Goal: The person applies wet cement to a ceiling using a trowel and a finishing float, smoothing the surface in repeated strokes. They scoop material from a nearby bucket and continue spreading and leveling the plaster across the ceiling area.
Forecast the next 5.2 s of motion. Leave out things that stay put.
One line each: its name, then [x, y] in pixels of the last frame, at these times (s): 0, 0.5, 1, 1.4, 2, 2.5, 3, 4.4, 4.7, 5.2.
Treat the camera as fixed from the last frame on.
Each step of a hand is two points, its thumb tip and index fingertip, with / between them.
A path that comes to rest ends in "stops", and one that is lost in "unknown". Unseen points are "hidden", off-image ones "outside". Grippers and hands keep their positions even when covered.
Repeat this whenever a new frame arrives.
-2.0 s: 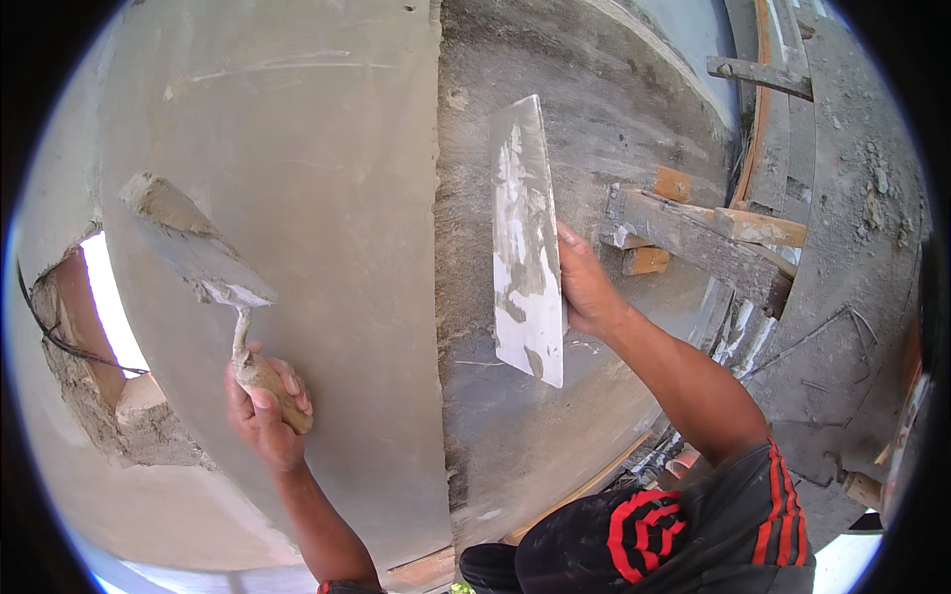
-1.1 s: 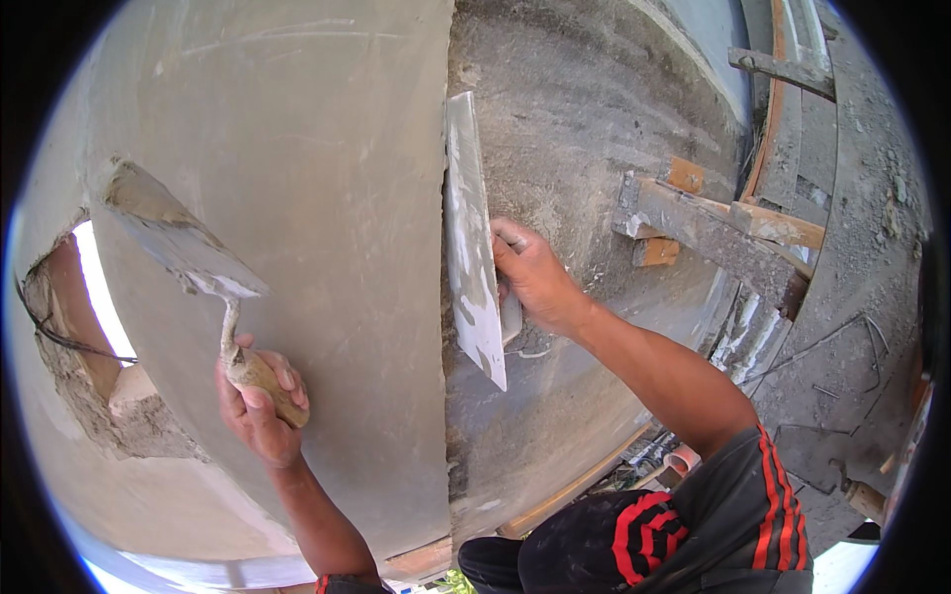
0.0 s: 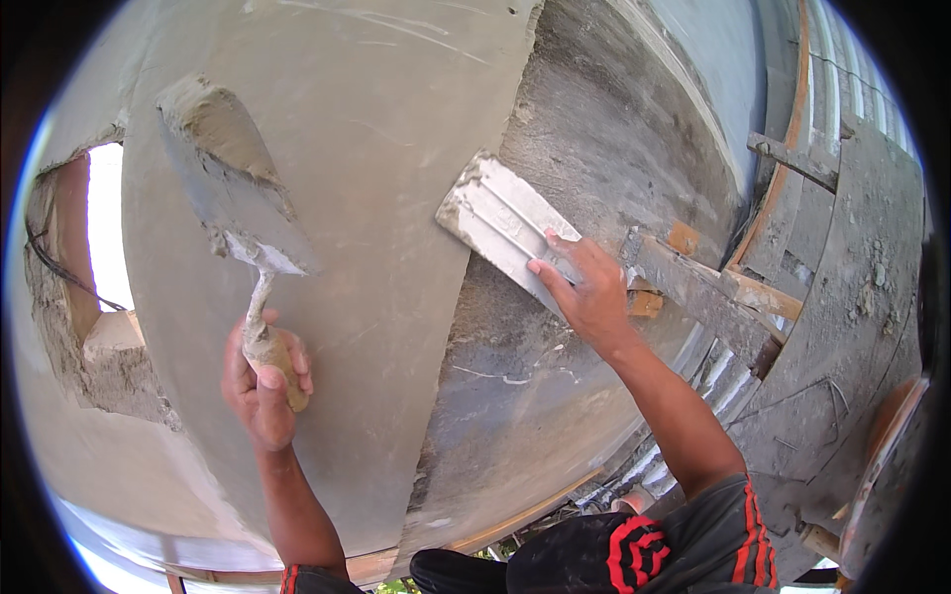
steel trowel with wooden handle: [250, 238] [246, 237] [247, 237] [245, 240] [281, 224] [337, 219] [254, 257] [230, 262] [225, 265] [221, 269]
white rectangular finishing float: [514, 232] [512, 220] [510, 290] [500, 305] [576, 195] [518, 233] [574, 131] [581, 114] [592, 127] [534, 139]
left hand: [264, 370]/[270, 309] [261, 371]/[266, 309] [259, 372]/[266, 309] [261, 376]/[267, 312] [282, 357]/[285, 305] [336, 343]/[314, 294] [270, 370]/[254, 328] [254, 385]/[245, 330] stops
right hand: [535, 276]/[550, 241] [537, 261]/[548, 227] [535, 299]/[543, 267] [528, 301]/[534, 267] [577, 233]/[587, 203] [575, 291]/[589, 222] [580, 132]/[598, 120] [572, 137]/[578, 130] [591, 135]/[606, 127] [552, 160]/[573, 139]

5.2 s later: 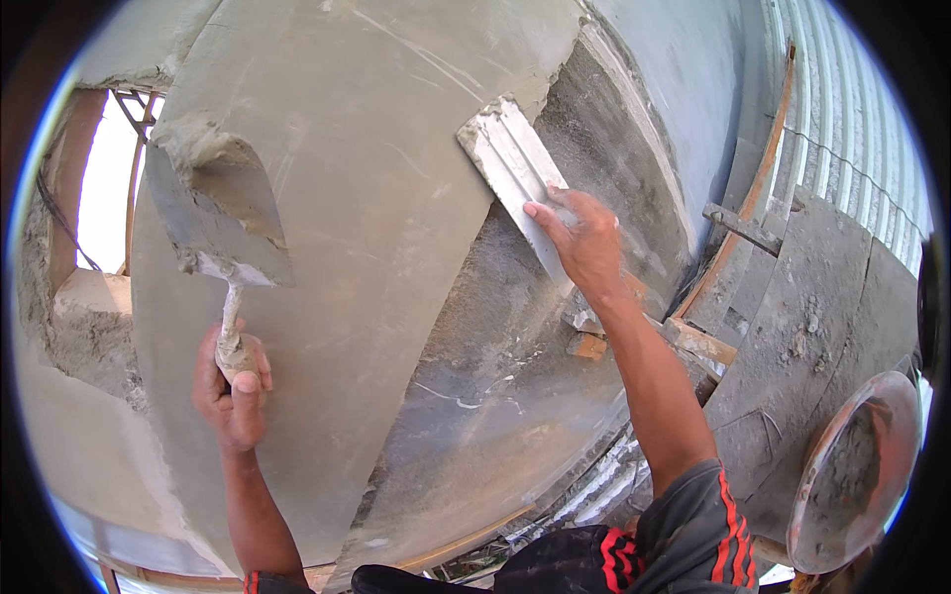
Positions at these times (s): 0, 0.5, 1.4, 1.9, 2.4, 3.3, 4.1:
steel trowel with wooden handle: [227, 249] [250, 244] [245, 205] [232, 252] [215, 259] [208, 267] [187, 275]
white rectangular finishing float: [523, 187] [497, 266] [554, 302] [570, 184] [570, 173] [557, 147] [563, 209]
left hand: [242, 371]/[235, 315] [255, 363]/[244, 316] [248, 339]/[233, 303] [233, 367]/[218, 324] [223, 374]/[210, 325] [221, 377]/[210, 327] [208, 376]/[199, 325]
right hand: [536, 209]/[555, 192] [520, 284]/[534, 252] [560, 305]/[547, 306] [574, 173]/[574, 177] [563, 178]/[575, 170] [557, 156]/[575, 149] [583, 194]/[557, 200]

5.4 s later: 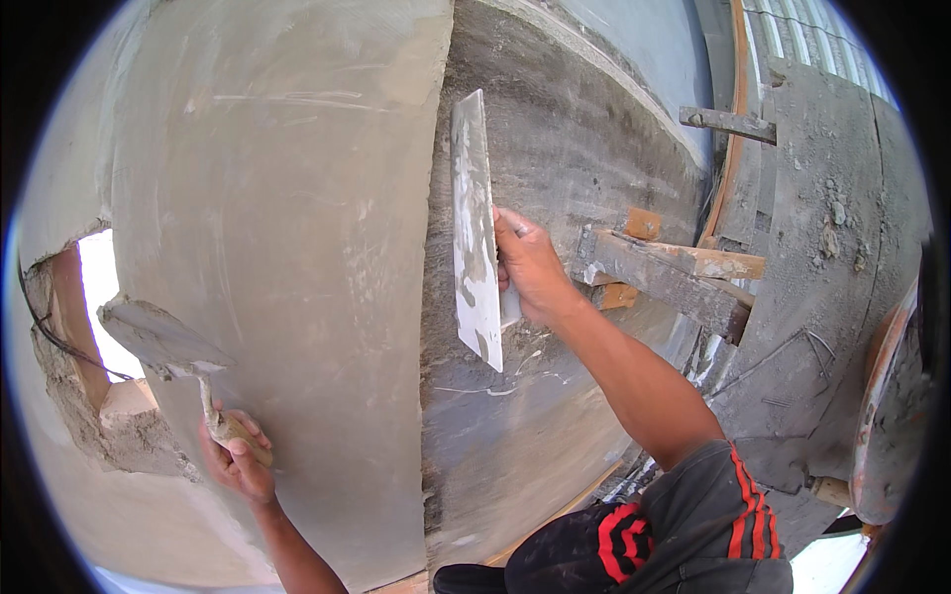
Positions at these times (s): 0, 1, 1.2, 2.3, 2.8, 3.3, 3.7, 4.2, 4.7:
steel trowel with wooden handle: [186, 359] [191, 357] [201, 354] [201, 357] [202, 365] [200, 368] [192, 371] [187, 368] [250, 335]
white rectangular finishing float: [477, 230] [533, 181] [528, 104] [522, 118] [500, 65] [479, 86] [496, 99] [476, 131] [588, 253]
left hand: [230, 442]/[215, 397] [235, 443]/[220, 397] [241, 444]/[225, 397] [244, 453]/[225, 405] [247, 455]/[229, 407] [243, 451]/[228, 404] [237, 448]/[223, 401] [234, 448]/[219, 401] [277, 445]/[288, 395]
right hand: [487, 196]/[471, 227] [535, 165]/[524, 179] [529, 83]/[524, 100] [522, 104]/[514, 126] [488, 59]/[508, 58] [482, 80]/[500, 75] [514, 56]/[493, 91] [488, 90]/[468, 124] [588, 252]/[562, 245]

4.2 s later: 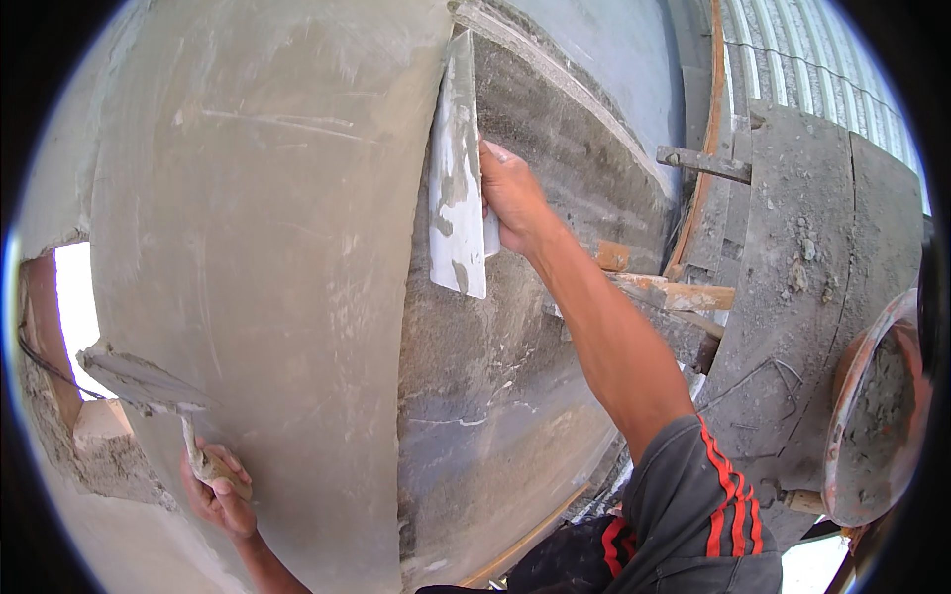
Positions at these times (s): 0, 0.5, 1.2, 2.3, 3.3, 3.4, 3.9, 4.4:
steel trowel with wooden handle: [163, 398] [229, 371] [450, 471] [250, 401] [260, 415] [259, 415] [253, 418] [250, 423]
white rectangular finishing float: [458, 171] [563, 294] [541, 340] [581, 297] [467, 130] [485, 111] [493, 101] [497, 104]
left hand: [215, 483]/[195, 432] [261, 483]/[268, 431] [440, 522]/[488, 505] [300, 490]/[285, 455] [290, 492]/[275, 459] [290, 491]/[272, 458] [286, 494]/[271, 458] [284, 497]/[270, 463]
right hand: [473, 130]/[449, 163] [563, 294]/[537, 286] [566, 379]/[572, 352] [583, 286]/[568, 288] [469, 112]/[490, 109] [474, 102]/[494, 102] [478, 95]/[496, 97] [492, 90]/[510, 91]

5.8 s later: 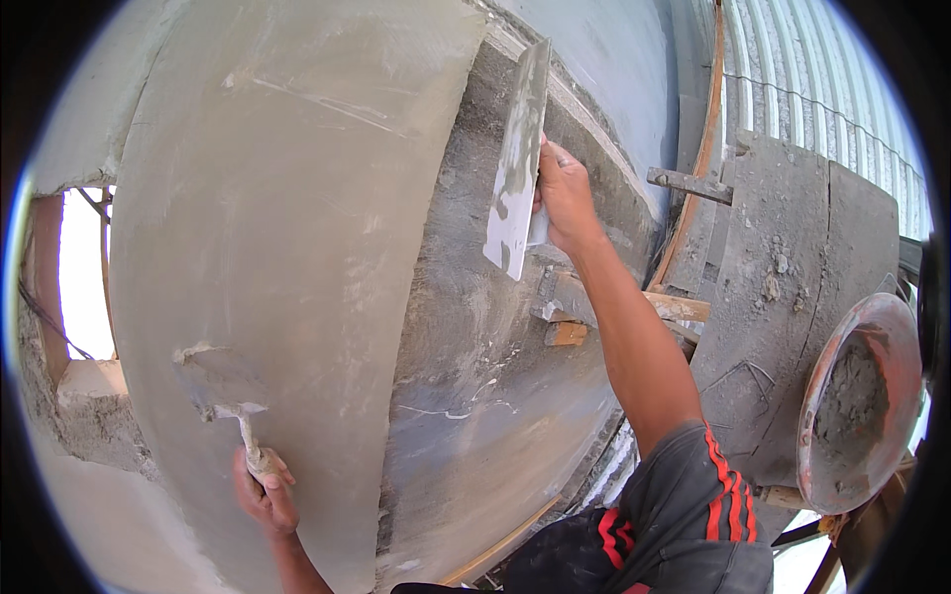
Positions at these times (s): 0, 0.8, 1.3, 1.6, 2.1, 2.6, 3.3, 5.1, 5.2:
steel trowel with wooden handle: [233, 401] [225, 403] [224, 405] [228, 409] [463, 406] [635, 448] [798, 259] [708, 353] [719, 365]
white rectangular finishing float: [519, 163] [478, 145] [483, 124] [474, 172] [607, 299] [876, 469] hidden hidden hidden
orange plastic cement bucket: [859, 402] [859, 402] [859, 402] [859, 402] [859, 402] [859, 402] [859, 402] [834, 353] [832, 349]
left hand: [267, 476]/[253, 439] [260, 479]/[243, 437] [260, 480]/[243, 440] [262, 486]/[245, 443] [431, 482]/[451, 452] [581, 517]/[594, 462] [817, 354]/[806, 318] [675, 442]/[662, 406] [680, 447]/[667, 406]
right hand: [527, 138]/[509, 154] [501, 107]/[471, 138] [514, 82]/[480, 112] [499, 130]/[469, 160] [605, 299]/[581, 288] [858, 514]/[876, 451] unknown

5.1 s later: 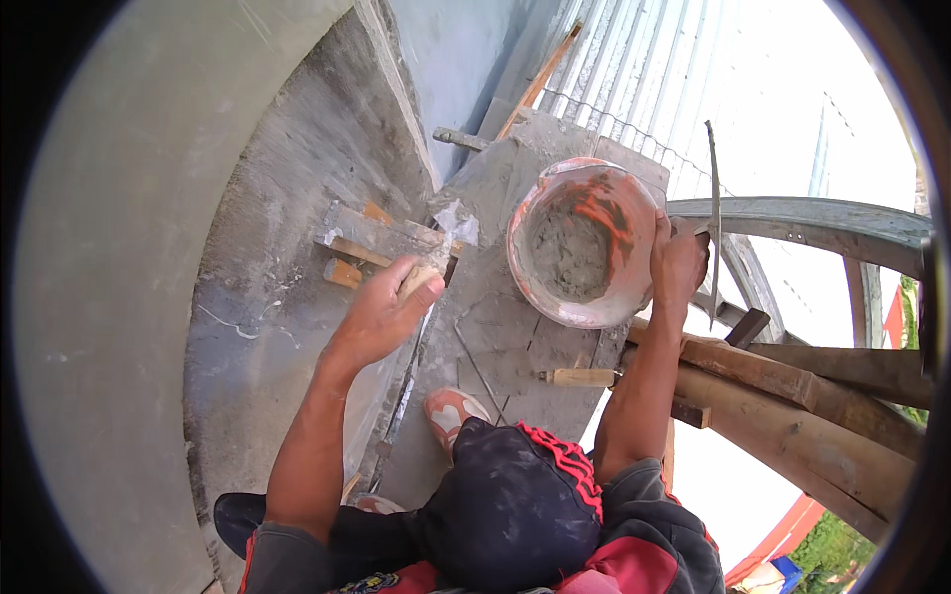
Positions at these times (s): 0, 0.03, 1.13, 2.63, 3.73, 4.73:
steel trowel with wooden handle: [461, 220] [470, 225] [524, 274] [276, 177] [145, 199] [94, 276]
white rectangular finishing float: [713, 223] [705, 224] [679, 201] [491, 259] [388, 192] [309, 67]
orange plastic cement bucket: [584, 242] [583, 244] [547, 251] [582, 237] stops
left hand: [440, 287]/[426, 274] [444, 285]/[431, 271] [489, 318]/[489, 304] [252, 265]/[267, 234] [122, 296]/[131, 269] [64, 355]/[84, 326]
right hand: [665, 212]/[676, 223] [658, 213]/[670, 226] [649, 203]/[642, 213] [509, 259]/[478, 261] [410, 183]/[385, 180] [308, 62]/[322, 60]

